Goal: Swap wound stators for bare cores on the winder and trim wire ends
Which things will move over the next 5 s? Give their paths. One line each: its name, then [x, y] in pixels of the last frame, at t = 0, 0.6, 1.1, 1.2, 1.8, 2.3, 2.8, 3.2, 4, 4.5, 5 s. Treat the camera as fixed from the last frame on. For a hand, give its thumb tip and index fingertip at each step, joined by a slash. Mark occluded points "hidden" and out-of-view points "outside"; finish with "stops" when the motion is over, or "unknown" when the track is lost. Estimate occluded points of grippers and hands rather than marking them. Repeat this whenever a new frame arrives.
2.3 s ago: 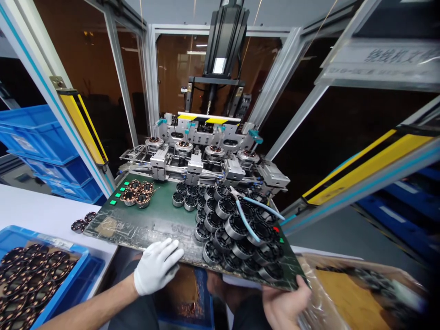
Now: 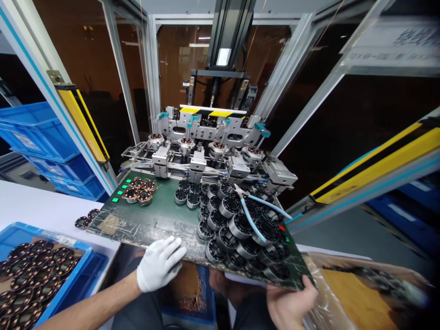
right hand: [300, 274]/[289, 260] [300, 274]/[288, 260] [299, 274]/[291, 263] [300, 275]/[290, 262] [301, 275]/[289, 263] [299, 275]/[293, 270] [299, 275]/[294, 271] [300, 277]/[296, 271] [299, 276]/[296, 269] [300, 276]/[296, 270] [299, 277]/[298, 265]

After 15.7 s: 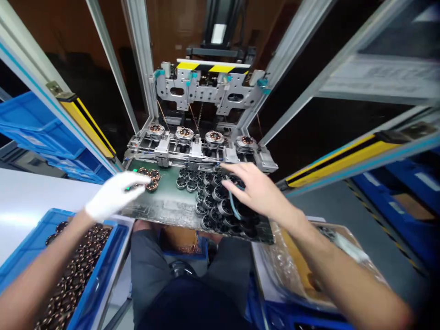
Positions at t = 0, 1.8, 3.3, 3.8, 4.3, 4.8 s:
copper-wound stator: [156, 129] [148, 102] hidden hidden hidden hidden
copper-wound stator: [184, 132] [190, 182] hidden hidden hidden hidden
copper-wound stator: [214, 137] [214, 137] [223, 137] [218, 135] [217, 135] [196, 124]
copper-wound stator: [246, 141] [246, 141] [246, 141] [246, 141] [248, 137] [250, 133]
left hand: [144, 187]/[151, 181] [157, 121]/[146, 108] [224, 144]/[226, 135] [223, 128]/[221, 128] [219, 150]/[212, 138] [197, 141]/[184, 128]
right hand: [223, 181]/[218, 166] [190, 198]/[196, 202] [256, 146]/[258, 140] [264, 130]/[265, 129] unknown

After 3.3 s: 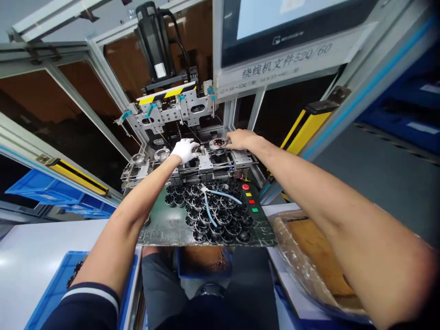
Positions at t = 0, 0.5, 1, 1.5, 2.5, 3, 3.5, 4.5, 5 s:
copper-wound stator: [195, 148] [191, 148] [193, 147] [162, 147] [135, 217] hidden hidden hidden hidden
bare black-and-silver stator core: hidden hidden hidden hidden hidden hidden [126, 241] [128, 211] [143, 166]
bare black-and-silver stator core: hidden hidden hidden hidden hidden hidden [167, 225] [164, 198] [177, 159]
left hand: [196, 155]/[197, 146] [190, 141]/[191, 141] [197, 160]/[189, 151] [163, 162]/[153, 153] [140, 229]/[139, 218] [165, 209]/[167, 205] [129, 260]/[125, 217] [137, 219]/[131, 199] [148, 166]/[142, 160]
right hand: [225, 148]/[228, 142] [225, 133]/[227, 131] unknown

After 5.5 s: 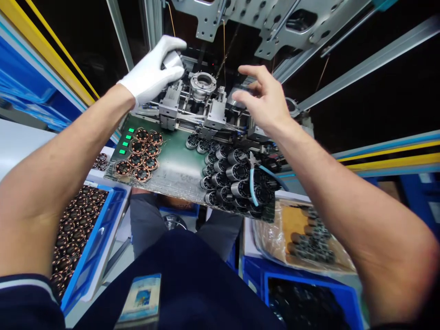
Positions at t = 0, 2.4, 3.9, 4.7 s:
bare black-and-silver stator core: [173, 62] [164, 62] [163, 66] [163, 66]
bare black-and-silver stator core: [192, 141] [192, 141] [201, 119] [223, 100]
bare black-and-silver stator core: [203, 145] [203, 145] [268, 124] [281, 117]
left hand: [176, 83]/[179, 54] [178, 64]/[165, 58] [207, 137]/[208, 104] [230, 115]/[227, 94]

